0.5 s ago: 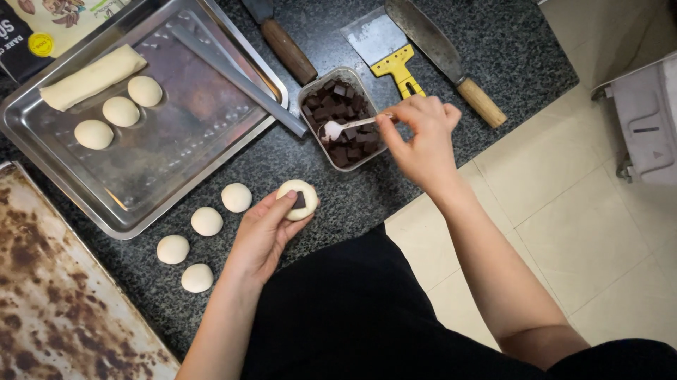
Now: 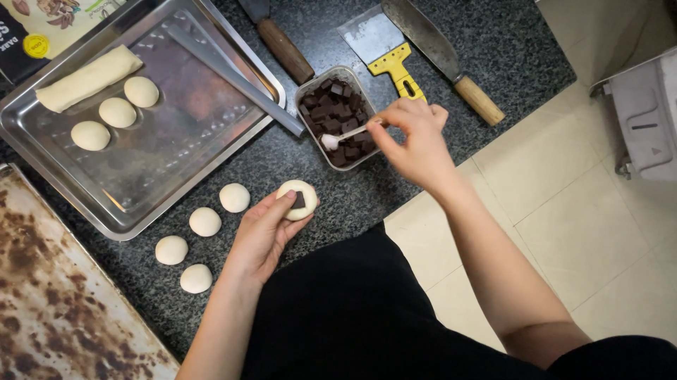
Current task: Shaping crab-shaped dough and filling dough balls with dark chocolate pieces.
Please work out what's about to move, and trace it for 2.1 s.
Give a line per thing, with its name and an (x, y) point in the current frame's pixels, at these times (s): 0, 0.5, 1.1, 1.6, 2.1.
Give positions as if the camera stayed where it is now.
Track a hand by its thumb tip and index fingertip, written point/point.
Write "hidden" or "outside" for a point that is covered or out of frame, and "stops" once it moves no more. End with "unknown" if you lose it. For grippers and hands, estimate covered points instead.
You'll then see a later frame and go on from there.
small pale pink plastic spoon: (347, 135) (375, 109) (369, 103) (352, 106) (341, 124)
right hand: (373, 126)/(378, 126) (406, 100)/(412, 101) (400, 95)/(402, 97) (377, 106)/(381, 105) (367, 117)/(372, 116)

